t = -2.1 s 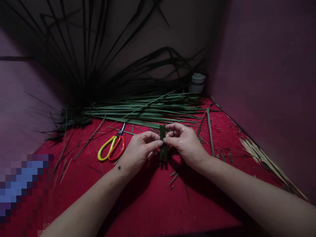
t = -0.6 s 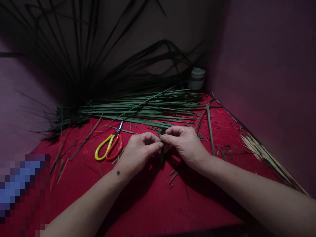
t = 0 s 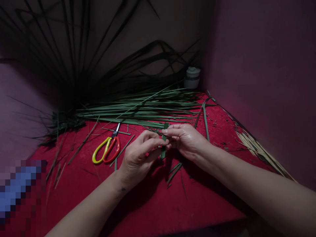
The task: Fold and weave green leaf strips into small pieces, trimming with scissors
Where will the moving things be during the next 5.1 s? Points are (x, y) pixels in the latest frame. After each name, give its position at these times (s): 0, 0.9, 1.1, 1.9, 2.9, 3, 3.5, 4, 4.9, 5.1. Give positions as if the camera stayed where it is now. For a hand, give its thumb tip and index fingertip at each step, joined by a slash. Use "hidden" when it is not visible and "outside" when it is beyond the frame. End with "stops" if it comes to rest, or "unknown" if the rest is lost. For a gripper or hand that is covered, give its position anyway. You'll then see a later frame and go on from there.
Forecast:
left hand: (161, 149)/(169, 144) (164, 154)/(171, 158) (162, 153)/(169, 153) (163, 144)/(163, 148) (164, 150)/(163, 141) (163, 150)/(164, 142) (163, 148)/(165, 148) (162, 149)/(160, 153) (166, 155)/(166, 150) (166, 152)/(165, 149)

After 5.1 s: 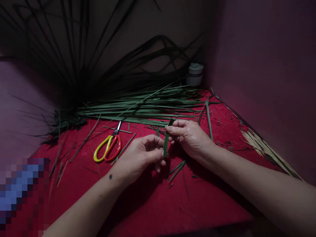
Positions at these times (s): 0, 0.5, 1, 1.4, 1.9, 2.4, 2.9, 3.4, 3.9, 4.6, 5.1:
left hand: (168, 151)/(167, 147) (161, 145)/(161, 148) (160, 146)/(158, 147) (158, 147)/(157, 145) (161, 144)/(162, 152) (158, 144)/(157, 143) (157, 144)/(157, 144) (159, 143)/(157, 143) (158, 147)/(160, 150) (162, 145)/(160, 150) (160, 140)/(159, 150)
right hand: (166, 128)/(172, 131) (162, 134)/(167, 137) (162, 133)/(168, 137) (161, 134)/(169, 137) (163, 131)/(169, 134) (166, 131)/(173, 131) (167, 131)/(173, 130) (168, 131)/(172, 129) (162, 131)/(171, 133) (162, 132)/(171, 133) (162, 133)/(168, 134)

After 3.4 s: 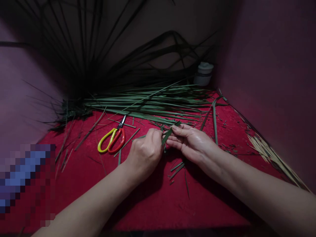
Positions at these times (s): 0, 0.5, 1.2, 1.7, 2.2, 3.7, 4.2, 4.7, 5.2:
folded green leaf piece: (168, 134) (167, 135) (169, 135) (166, 138) (170, 138) (165, 133) (163, 132) (162, 136) (162, 138)
left hand: (162, 140)/(160, 139) (162, 143)/(163, 146) (166, 141)/(163, 146) (164, 137)/(162, 146) (167, 147)/(167, 149) (170, 139)/(166, 139) (166, 139)/(161, 139) (163, 141)/(160, 141) (166, 141)/(161, 140)
right hand: (172, 128)/(177, 126) (168, 127)/(176, 130) (168, 128)/(176, 131) (167, 130)/(173, 131) (170, 126)/(177, 130) (166, 139)/(171, 140) (164, 137)/(165, 141) (166, 140)/(161, 144) (165, 137)/(163, 146)

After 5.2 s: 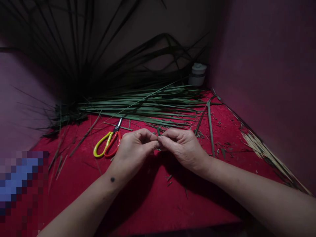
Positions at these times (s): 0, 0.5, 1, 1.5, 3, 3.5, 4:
folded green leaf piece: (159, 140) (159, 134) (161, 134) (161, 134) (165, 128) (158, 134) (158, 134)
left hand: (163, 143)/(158, 142) (163, 140)/(157, 148) (163, 140)/(156, 147) (164, 140)/(159, 146) (162, 144)/(163, 145) (161, 134)/(158, 139) (160, 134)/(158, 139)
right hand: (161, 139)/(159, 148) (162, 130)/(163, 140) (163, 129)/(165, 139) (163, 130)/(164, 140) (162, 133)/(166, 136) (159, 145)/(161, 148) (160, 144)/(161, 146)

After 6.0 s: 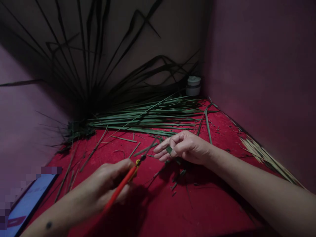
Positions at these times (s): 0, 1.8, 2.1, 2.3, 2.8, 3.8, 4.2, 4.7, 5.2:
scissors with yellow and red handles: hidden (145, 172) (134, 163) (128, 157) (118, 156) (118, 156) (118, 156) (136, 155) (155, 153)
folded green leaf piece: (169, 150) (169, 154) (168, 153) (167, 146) (167, 140) (164, 148) (164, 154) (167, 138) (175, 128)
right hand: (174, 156)/(177, 155) (174, 162)/(160, 157) (172, 159)/(169, 157) (168, 153)/(172, 152) (167, 138)/(171, 140) (167, 148)/(166, 150) (166, 155)/(166, 159) (167, 139)/(168, 138) (176, 127)/(179, 125)

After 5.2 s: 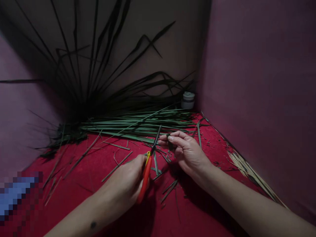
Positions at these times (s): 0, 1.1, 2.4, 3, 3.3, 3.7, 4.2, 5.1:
scissors with yellow and red handles: (149, 162) (153, 162) (95, 167) stops
folded green leaf piece: (169, 138) (168, 140) (168, 147) hidden hidden hidden hidden hidden
short green leaf strip: (140, 157) (140, 157) (140, 157) (141, 156) (136, 148) (128, 148) (132, 148) (135, 150)
short green leaf strip: (156, 163) (156, 163) (156, 163) (156, 163) hidden hidden hidden (158, 144)
right hand: (170, 137)/(173, 136) (168, 140)/(171, 140) (168, 150)/(168, 148) (171, 147)/(167, 150) (158, 163)/(157, 165) (155, 166)/(155, 168) (157, 164)/(157, 167) (162, 140)/(167, 140)

